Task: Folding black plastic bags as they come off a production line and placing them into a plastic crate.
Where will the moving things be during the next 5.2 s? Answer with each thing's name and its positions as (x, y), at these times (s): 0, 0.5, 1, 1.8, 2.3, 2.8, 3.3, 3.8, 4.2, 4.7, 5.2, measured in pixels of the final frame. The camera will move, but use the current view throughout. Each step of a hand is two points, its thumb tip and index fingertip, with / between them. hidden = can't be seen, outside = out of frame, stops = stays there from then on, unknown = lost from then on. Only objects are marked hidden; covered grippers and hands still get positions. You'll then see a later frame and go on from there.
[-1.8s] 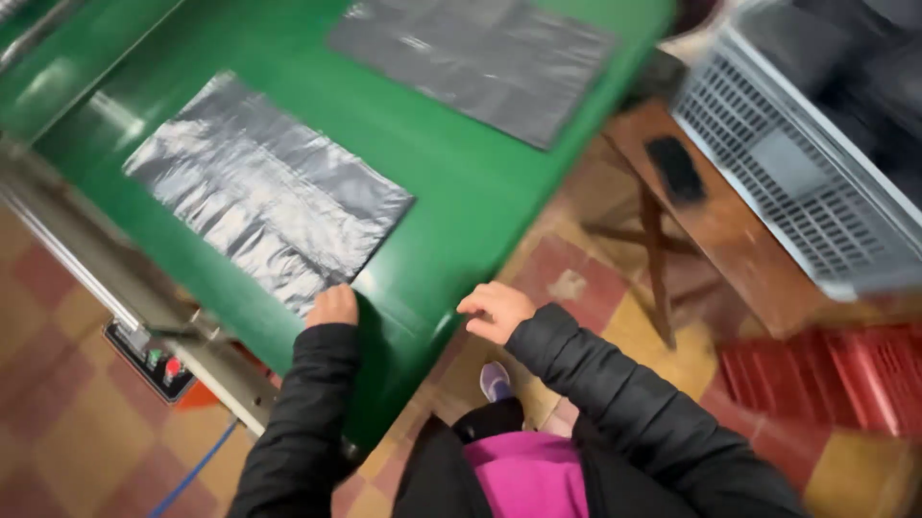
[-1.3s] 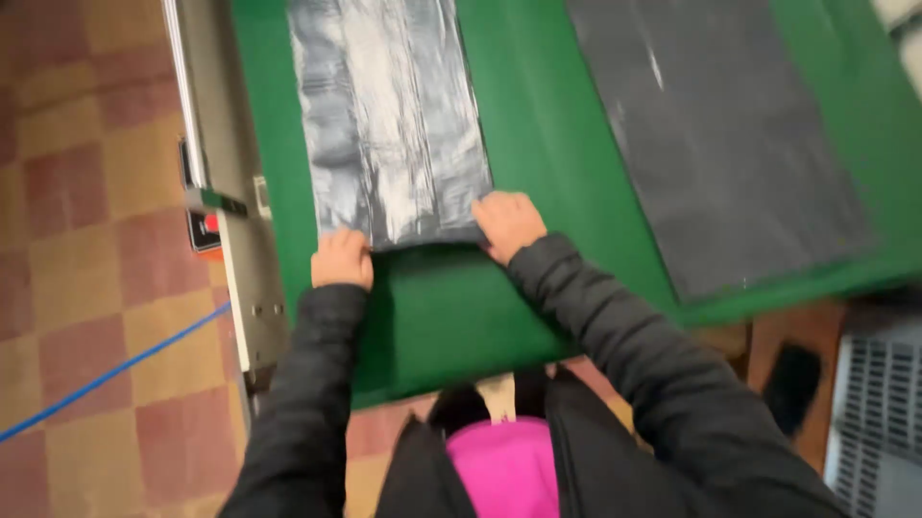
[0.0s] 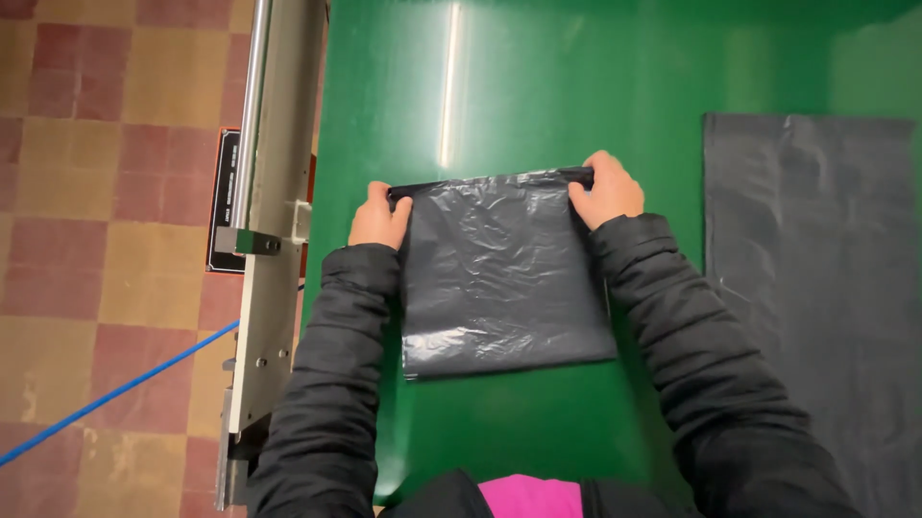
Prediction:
black plastic bag: (501, 273) (514, 271) (504, 285) (506, 333) (548, 417) (512, 391) (573, 456) stops
black plastic bag: (818, 288) (818, 288) (818, 288) (818, 288) (818, 288) (818, 288) (818, 288) (786, 284) (797, 334) (717, 304) (727, 293)
left hand: (403, 197)/(386, 193) (441, 245)/(477, 243) (388, 277)/(415, 266) (482, 390)/(437, 327) (528, 480)/(519, 469) (476, 379)/(456, 380) outside/(703, 494) (708, 402)/(703, 382) (739, 480)/(741, 446) (613, 256)/(593, 245) (642, 265)/(617, 243)
right hand: (572, 182)/(586, 168) (582, 215)/(584, 204) (593, 298)/(586, 292) (552, 312)/(580, 260) (528, 482)/(516, 458) (545, 390)/(528, 386) (712, 516)/(731, 496) (835, 454)/(880, 408) (916, 444)/(907, 427) (793, 201)/(793, 193) (767, 207)/(778, 174)

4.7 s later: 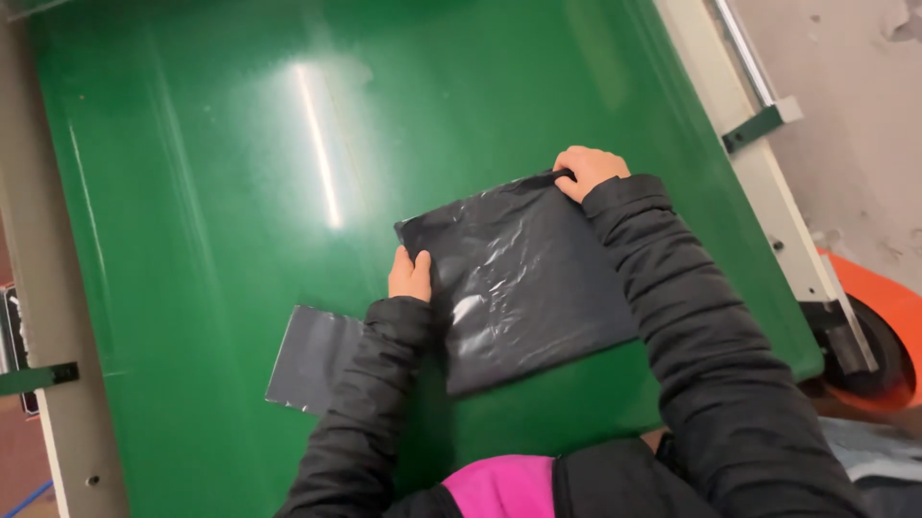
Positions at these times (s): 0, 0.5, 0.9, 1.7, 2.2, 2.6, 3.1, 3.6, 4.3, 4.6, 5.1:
black plastic bag: (314, 360) (314, 360) (314, 360) (314, 360) (314, 360) (314, 360) (314, 360) (314, 360) (314, 360) (314, 360) (410, 405)
black plastic bag: (519, 281) (516, 272) (639, 319) (606, 342) (550, 320) (539, 321) (559, 333) (558, 335) (608, 337) (565, 354) (421, 358)
left hand: (424, 250)/(412, 243) (435, 254)/(414, 237) (259, 345)/(234, 342) (113, 339)/(94, 342) (511, 486)/(517, 442) (486, 342)/(526, 324) (511, 425)/(470, 379) (547, 455)/(547, 451) (576, 360)/(563, 354) (498, 440)/(487, 431) (350, 409)/(317, 396)
right hand: (557, 179)/(558, 171) (537, 187)/(538, 156) (651, 264)/(664, 231) (629, 301)/(641, 262) (588, 265)/(592, 241) (577, 273)/(576, 258) (639, 382)/(631, 377) (583, 462)/(565, 432) (627, 387)/(619, 380) (561, 410)/(561, 378) (393, 420)/(402, 389)

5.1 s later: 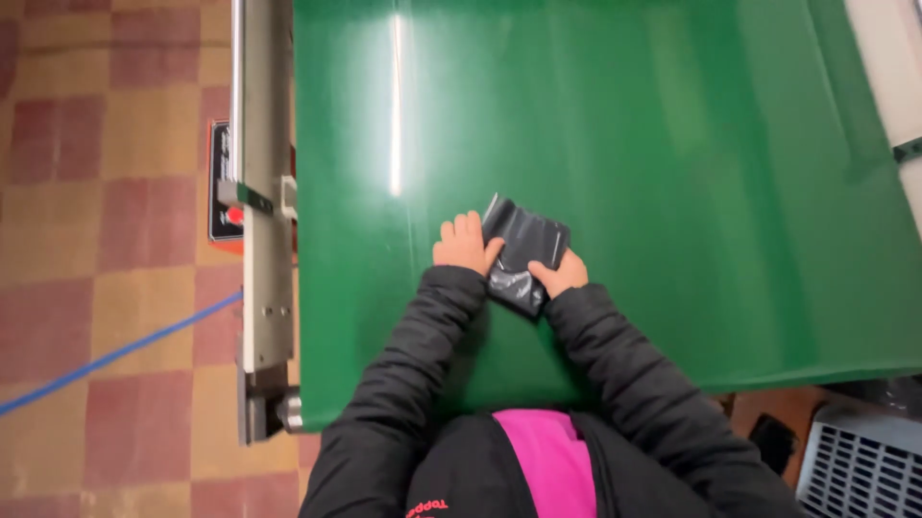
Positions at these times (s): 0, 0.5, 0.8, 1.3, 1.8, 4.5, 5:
black plastic bag: (507, 285) (500, 289) (555, 321) outside outside hidden hidden
black plastic bag: (524, 248) (509, 285) (560, 323) outside outside hidden hidden
left hand: (502, 239)/(476, 222) (481, 287)/(487, 272) (550, 317)/(563, 301) (738, 455)/(774, 447) outside (475, 388)/(476, 377) (401, 335)/(392, 333)
right hand: (531, 263)/(539, 242) (513, 292)/(531, 234) (573, 333)/(582, 305) outside outside unknown

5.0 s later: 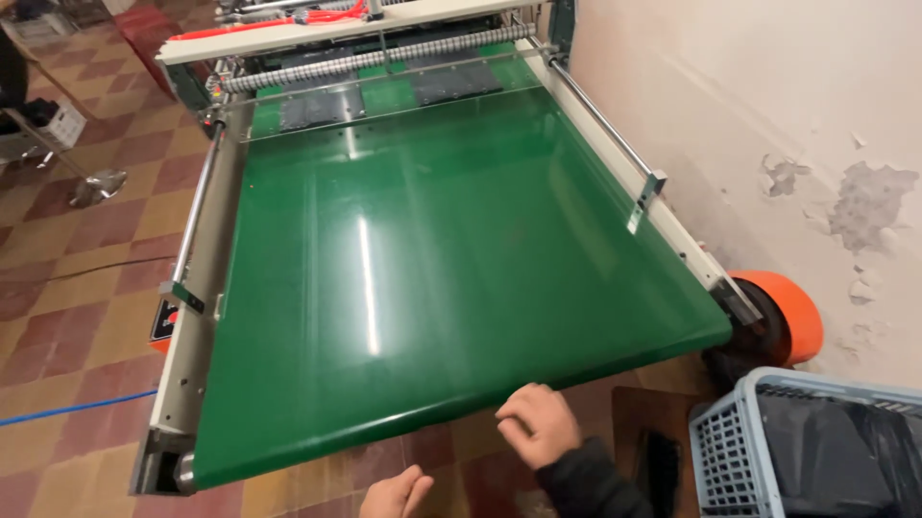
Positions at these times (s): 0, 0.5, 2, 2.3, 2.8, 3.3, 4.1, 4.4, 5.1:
black plastic bag: (321, 101) (321, 101) (321, 101) (321, 101) (312, 265) (339, 276) (392, 301) (392, 293) (400, 315)
left hand: (429, 484)/(419, 485) (323, 452)/(325, 454) (336, 418)/(333, 400) (361, 397)/(364, 369) (361, 390)/(361, 378) (301, 404)/(302, 395) (334, 247)/(324, 243) (346, 269)/(372, 277) (367, 282)/(358, 257)
right hand: (505, 423)/(508, 417) (439, 450)/(441, 446) (423, 445)/(420, 415) (414, 418)/(410, 385) (412, 376)/(409, 372) (454, 386)/(448, 378) (421, 251)/(428, 238) (417, 240)/(416, 230) (400, 285)/(399, 270)

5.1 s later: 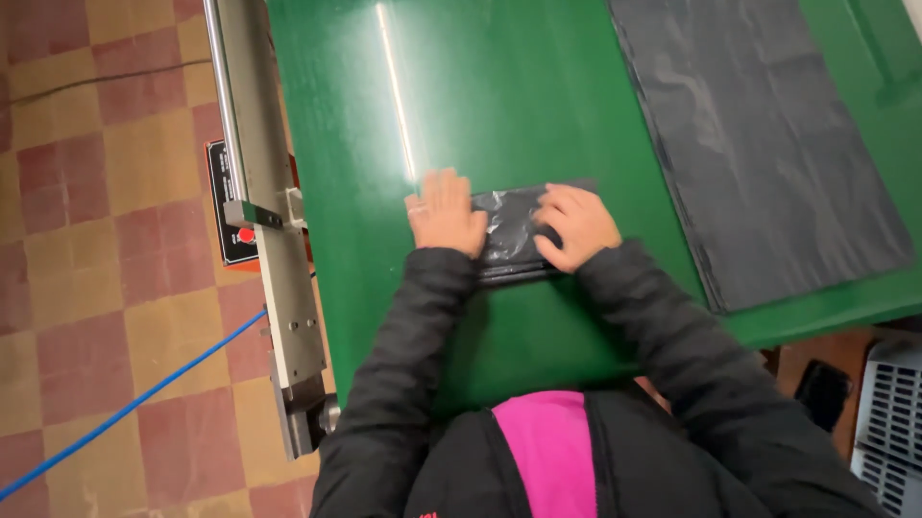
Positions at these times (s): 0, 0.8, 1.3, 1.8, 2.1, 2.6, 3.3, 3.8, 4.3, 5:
black plastic bag: (507, 233) (508, 263) (487, 268) (449, 297) stops
black plastic bag: (756, 144) (756, 144) (756, 144) (756, 144) (711, 136) (710, 155) (682, 148) (688, 129) (699, 118) (777, 146)
left hand: (476, 216)/(457, 182) (469, 331)/(471, 329) (461, 267)/(441, 272) (716, 351)/(737, 327) (730, 276)/(731, 262) (719, 221)/(718, 207) (685, 100)/(654, 88) (616, 104)/(613, 115) (684, 186)/(679, 182) (764, 109)/(752, 96)
right hand: (538, 236)/(535, 215) (502, 337)/(489, 326) (545, 321)/(543, 308) (731, 342)/(740, 338) (856, 299)/(875, 248) outside (740, 47)/(739, 33) (791, 111)/(789, 104) (723, 179)/(707, 144) (791, 171)/(781, 156)

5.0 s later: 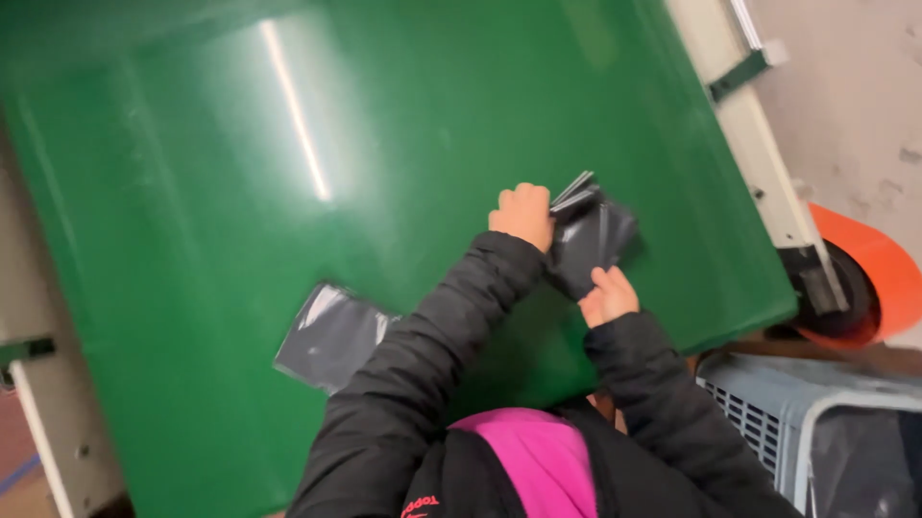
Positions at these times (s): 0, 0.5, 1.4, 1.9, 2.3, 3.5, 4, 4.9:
black plastic bag: (331, 338) (411, 336) (661, 312) hidden hidden hidden hidden hidden
black plastic bag: (591, 237) (419, 281) (675, 308) (881, 372) hidden hidden hidden hidden
black plastic bag: hidden hidden hidden (422, 42) (422, 42) (420, 253) (495, 181) (478, 135)
left hand: (556, 217)/(544, 204) (379, 276)/(355, 266) (482, 347)/(478, 322) (484, 371)/(475, 352) (500, 403)/(496, 384) (442, 389)/(438, 383) (429, 119)/(423, 117) (380, 130)/(422, 136)
right hand: (600, 266)/(595, 247) (436, 295)/(444, 267) (692, 340)/(696, 339) (896, 409)/outside (583, 332)/(603, 299) (659, 315)/(670, 294) (582, 104)/(582, 134) (553, 188)/(544, 176)

